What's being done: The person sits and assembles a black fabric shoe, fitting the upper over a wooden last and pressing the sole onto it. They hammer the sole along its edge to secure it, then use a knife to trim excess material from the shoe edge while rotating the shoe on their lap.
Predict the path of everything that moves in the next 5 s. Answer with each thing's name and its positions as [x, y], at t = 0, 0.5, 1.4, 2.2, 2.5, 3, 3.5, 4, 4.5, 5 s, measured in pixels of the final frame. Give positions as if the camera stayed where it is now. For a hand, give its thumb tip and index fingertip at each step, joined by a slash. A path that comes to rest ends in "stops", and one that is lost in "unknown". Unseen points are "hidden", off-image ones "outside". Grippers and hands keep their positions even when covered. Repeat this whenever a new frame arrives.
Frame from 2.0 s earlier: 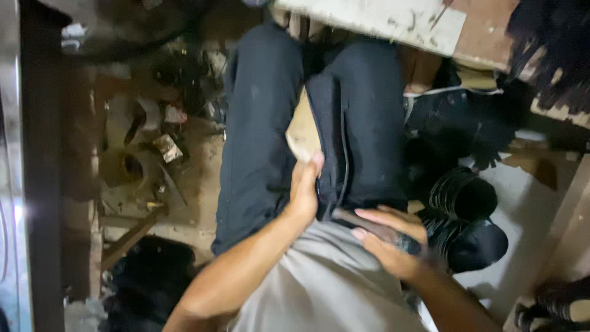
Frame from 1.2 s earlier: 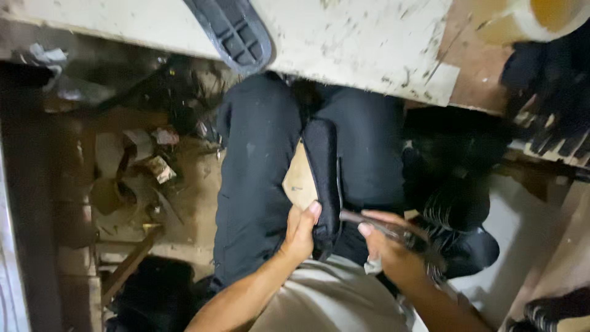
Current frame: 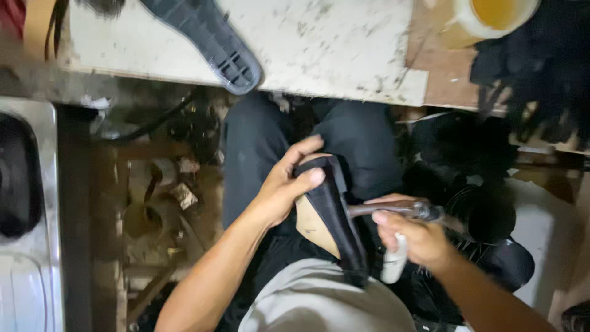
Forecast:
hammer with white wrapped handle: [404, 221] [400, 210] [415, 254] [375, 272] [369, 274] [408, 242] [405, 235] [400, 266] [399, 258] [366, 228]
black soled shoe on wooden last: [330, 214] [331, 219] [320, 229] [329, 262] [306, 223] [318, 209] [322, 206] [320, 201] [331, 203] [328, 164]
left hand: [315, 175]/[317, 146] [327, 165]/[326, 170] [317, 186]/[306, 197] [312, 246]/[304, 244] [256, 233]/[296, 228] [313, 221]/[317, 206] [318, 222]/[324, 208] [315, 215]/[322, 202] [324, 233]/[335, 206] [290, 185]/[279, 149]
right hand: [382, 218]/[371, 208] [369, 204]/[363, 195] [368, 247]/[369, 220] [337, 293]/[336, 225] [351, 305]/[355, 277] [380, 239]/[368, 228] [373, 239]/[363, 233] [369, 267]/[363, 251] [379, 268]/[381, 250] [356, 242]/[355, 223]

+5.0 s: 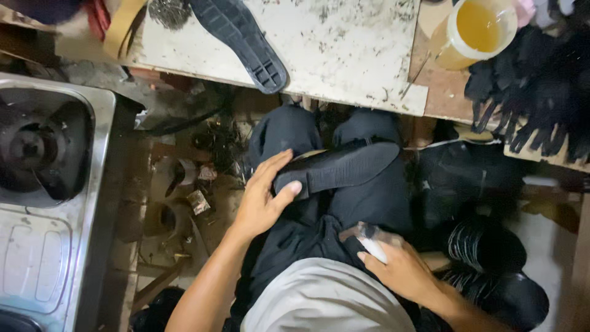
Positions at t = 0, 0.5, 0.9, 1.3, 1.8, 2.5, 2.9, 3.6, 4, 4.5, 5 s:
hammer with white wrapped handle: [371, 240] [358, 172] [363, 198] [374, 193] [376, 192] [400, 197] [460, 231] [450, 207] [436, 178] [433, 235] [362, 194]
black soled shoe on wooden last: [336, 169] [336, 155] [335, 154] [337, 155] [337, 154] [338, 154] [336, 158] [334, 158] [332, 156] [333, 149] [336, 146]
left hand: [301, 186]/[294, 153] [297, 152]/[296, 140] [296, 151]/[295, 139] [297, 151]/[296, 139] [301, 152]/[294, 136] [322, 179]/[329, 124] [315, 183]/[325, 127] [316, 180]/[326, 128] [313, 182]/[323, 130] [319, 178]/[325, 126] [300, 172]/[313, 114]
right hand: [361, 253]/[360, 235] [354, 198]/[353, 182] [344, 212]/[350, 196] [358, 213]/[360, 202] [363, 213]/[368, 203] [380, 220]/[384, 210] [416, 230]/[415, 212] [416, 210]/[421, 185] [416, 198]/[423, 188] [403, 232]/[410, 215] [354, 208]/[368, 205]

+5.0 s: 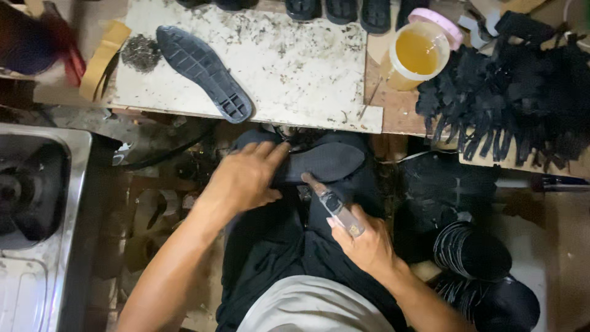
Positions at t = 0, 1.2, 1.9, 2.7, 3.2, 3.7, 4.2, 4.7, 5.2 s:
hammer with white wrapped handle: [338, 210] [336, 204] [333, 201] [377, 185] [343, 102] [341, 108] stops
black soled shoe on wooden last: [309, 166] [312, 176] [314, 174] [306, 175] [295, 185] [292, 219] [314, 226] [290, 213] [303, 207]
left hand: [277, 193]/[284, 138] [294, 204]/[270, 167] [289, 203]/[266, 166] [280, 200]/[257, 162] [269, 192]/[253, 170] [268, 212]/[254, 172] [319, 216]/[309, 177] [259, 178]/[261, 164] [298, 229]/[302, 194]
right hand: [334, 224]/[346, 220] [326, 235]/[329, 225] [332, 219]/[338, 205] [365, 208]/[371, 211] [354, 132]/[361, 105] [333, 174]/[333, 153] [334, 196]/[328, 187] [333, 264]/[326, 209] [357, 198]/[348, 176]

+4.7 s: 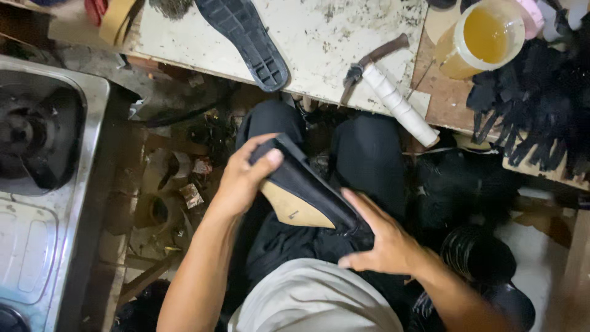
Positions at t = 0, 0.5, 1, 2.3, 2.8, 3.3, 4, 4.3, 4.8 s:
black soled shoe on wooden last: [309, 194] [322, 190] [323, 188] hidden outside outside outside outside hidden
black lasted shoe upper with tan strip: hidden hidden hidden outside outside outside [244, 170] [260, 173] [325, 211]
black rubber sole: [243, 37] [243, 37] [243, 37] [243, 37] [243, 37] [243, 37] [237, 21] [250, 6] [414, 175]
left hand: [282, 154]/[283, 139] [316, 212]/[322, 176] [316, 208]/[318, 183] unknown
right hand: [345, 251]/[346, 195] [380, 188]/[373, 164] [344, 220]/[348, 180] [348, 221]/[348, 212] [350, 221]/[351, 211] [346, 219]/[348, 209] [262, 60]/[260, 26] [284, 33]/[280, 11] [425, 186]/[416, 151]

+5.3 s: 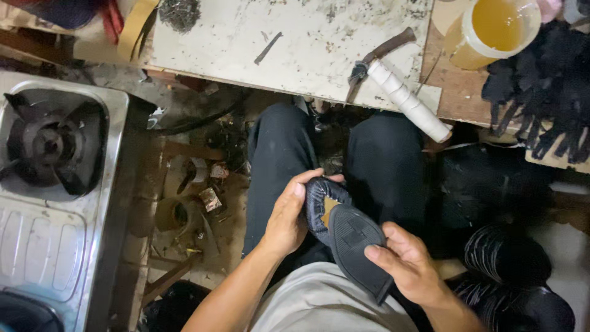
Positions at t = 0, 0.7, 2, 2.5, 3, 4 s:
black lasted shoe upper with tan strip: [324, 207] [322, 205] [318, 230] [312, 234] [315, 239] [321, 231]
black rubber sole: [361, 251] [353, 242] [321, 265] [309, 266] [305, 272] [314, 267]
left hand: [298, 186]/[323, 173] [308, 198]/[333, 181] [294, 244]/[295, 227] [286, 247]/[289, 231] [275, 248]/[276, 243] [282, 250]/[280, 235]
right hand: [371, 251]/[367, 243] [364, 239]/[358, 229] [328, 271]/[331, 261] [314, 267]/[329, 268] [321, 272]/[328, 270] [363, 264]/[358, 231]

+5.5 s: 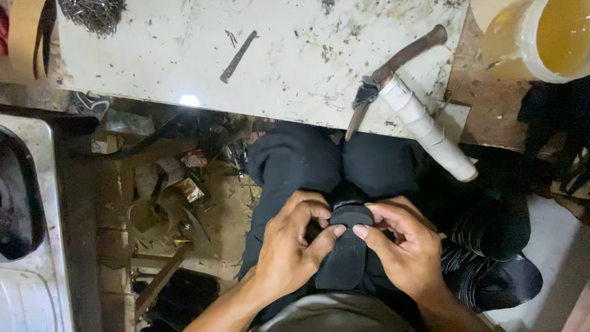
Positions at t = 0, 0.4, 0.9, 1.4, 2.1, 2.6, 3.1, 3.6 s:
black lasted shoe upper with tan strip: [348, 198] [352, 200] [350, 237] [324, 265] [312, 266] [298, 268] [298, 272] [304, 274]
black rubber sole: [345, 247] [347, 248] [345, 276] [320, 285] [297, 291] [293, 295] [298, 300] [306, 300]
left hand: [341, 230]/[324, 216] [340, 236]/[339, 185] [347, 265]/[333, 244] [330, 295]/[314, 267] [308, 297]/[306, 277] [285, 301]/[277, 275] [292, 298]/[279, 289] [288, 304]/[274, 294]
right hand: [360, 229]/[366, 210] [364, 228]/[372, 209] [357, 263]/[372, 246] [344, 283]/[345, 274] [320, 288]/[320, 279] [316, 296]/[317, 291] [315, 294]/[321, 296] [338, 298]/[345, 291]

